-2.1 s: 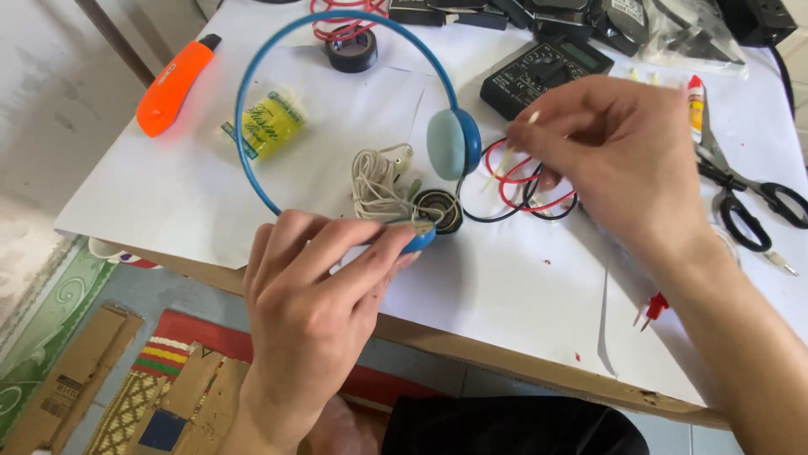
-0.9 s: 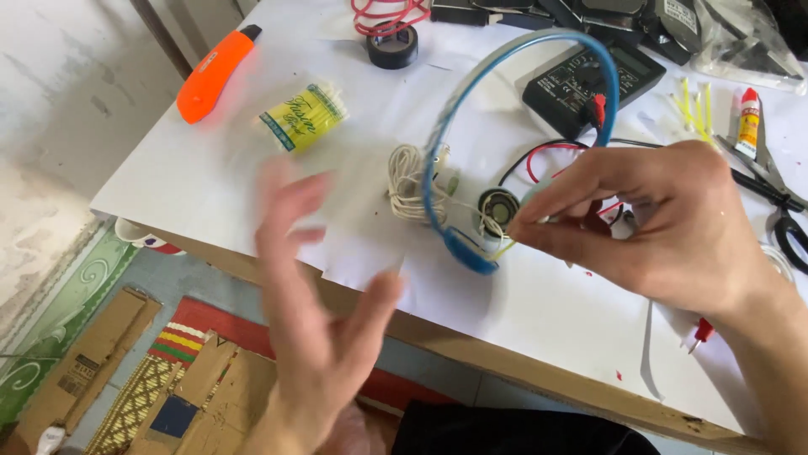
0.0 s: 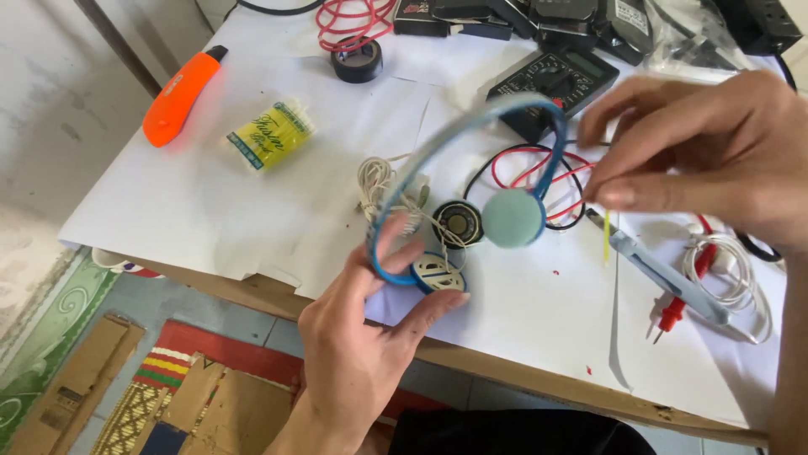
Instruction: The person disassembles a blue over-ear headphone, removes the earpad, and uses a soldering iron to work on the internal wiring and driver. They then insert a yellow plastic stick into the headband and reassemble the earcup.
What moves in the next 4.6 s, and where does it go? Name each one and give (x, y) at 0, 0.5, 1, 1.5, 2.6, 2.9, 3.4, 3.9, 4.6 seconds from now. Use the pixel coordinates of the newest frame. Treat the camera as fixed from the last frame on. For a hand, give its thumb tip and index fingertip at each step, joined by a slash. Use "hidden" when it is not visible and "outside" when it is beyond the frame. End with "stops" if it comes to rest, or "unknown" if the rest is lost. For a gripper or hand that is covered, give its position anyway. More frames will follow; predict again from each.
blue headphones: (444, 134) (463, 202) (452, 179) (432, 179) (448, 205) (412, 159) (416, 185) (324, 397) (637, 209)
yellow cotton swab: (607, 234) (583, 272) (502, 275) (428, 277) (440, 305) (671, 146) (582, 285) hidden hidden
left hand: (458, 299)/(405, 238) (455, 321)/(415, 276) (458, 313)/(393, 272) (455, 309)/(380, 276) (444, 306)/(376, 265) (433, 294)/(330, 213) (416, 284)/(300, 186) (309, 240)/(313, 208) (490, 324)/(467, 321)
right hand: (597, 194)/(594, 184) (600, 269)/(586, 258) unknown

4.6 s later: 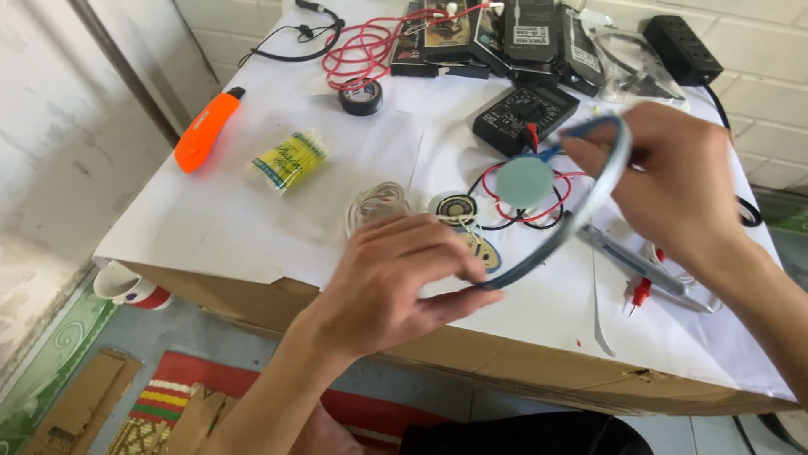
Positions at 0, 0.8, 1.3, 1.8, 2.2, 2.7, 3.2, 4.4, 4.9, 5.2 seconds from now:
blue headphones: (598, 196) (682, 88) (606, 111) (596, 106) (591, 92) (515, 132) (523, 118) stops
yellow cotton swab: hidden (599, 111) hidden hidden hidden hidden (566, 335) hidden (619, 185) (603, 254)
round speaker driver with earpad: (456, 209) (505, 221) (509, 206) (506, 204) (511, 199) (521, 267) (491, 273) (518, 248) (518, 248) (495, 250)
bundled white cable: (379, 206) (378, 204) (428, 207) (470, 211) (474, 200) hidden hidden hidden (408, 208) (408, 208)
left hand: (494, 290)/(475, 287) (492, 245)/(501, 208) (512, 179)/(498, 194) (479, 151)/(518, 147) (506, 136)/(511, 141) (447, 224)/(461, 214) (452, 252)/(471, 241) (484, 261)/(515, 199) (539, 280)/(479, 221) (508, 274)/(479, 236)
right hand: (573, 152)/(587, 158) (562, 98)/(545, 105) (680, 76)/(689, 102) (501, 237)/(558, 229) (510, 230)/(546, 213) (512, 295)/(539, 267) (498, 336)/(534, 282) unknown

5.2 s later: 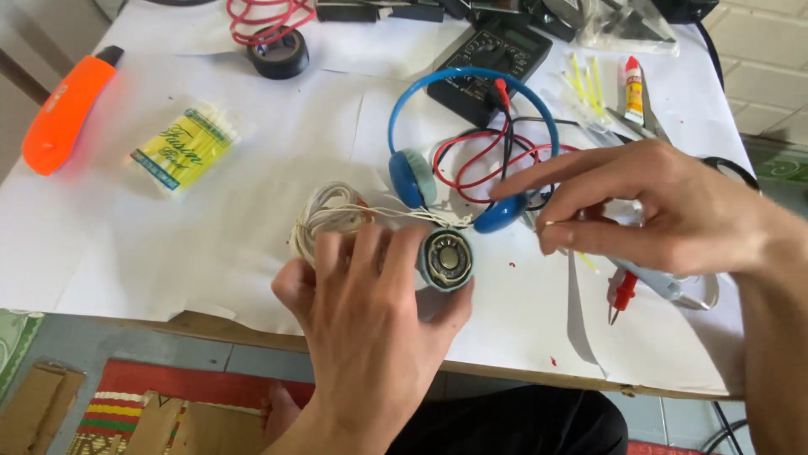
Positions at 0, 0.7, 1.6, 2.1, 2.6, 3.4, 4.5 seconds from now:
blue headphones: (473, 72) (475, 61) (454, 13) (559, 37) (522, 96) (424, 56) (556, 65)
yellow cotton swab: (578, 253) (543, 224) (547, 228) (558, 267) (536, 277) (530, 266) (590, 233)
round speaker driver with earpad: (447, 258) (463, 258) (463, 258) (463, 258) (437, 259) (432, 268) (432, 268)
left hand: (465, 282)/(426, 239) (344, 205)/(438, 148) (404, 226)/(431, 224) (406, 215)/(444, 175) (462, 287)/(413, 237) (379, 187)/(337, 157) (457, 168)/(445, 125)
right hand: (567, 246)/(558, 251) (555, 235)/(541, 235) (557, 240)/(544, 241) (570, 282)/(567, 285) (552, 292)/(540, 289) (549, 282)/(537, 278) (571, 240)/(556, 229)

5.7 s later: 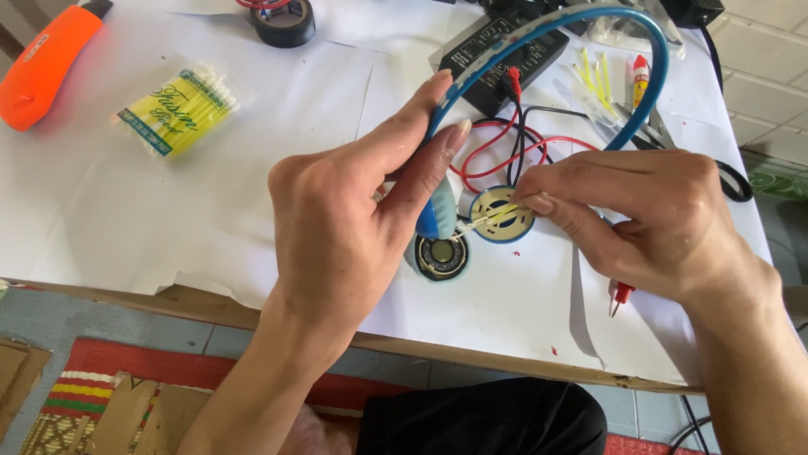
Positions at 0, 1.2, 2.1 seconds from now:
blue headphones: (555, 19) outside (478, 65)
yellow cotton swab: (497, 212) (611, 194) (500, 274)
round speaker driver with earpad: (442, 252) (442, 252) (424, 234)
left hand: (454, 134)/(442, 88) (449, 93)/(435, 86) (446, 271)/(401, 227)
right hand: (543, 206)/(532, 197) (625, 201)/(614, 194) (507, 294)/(503, 278)

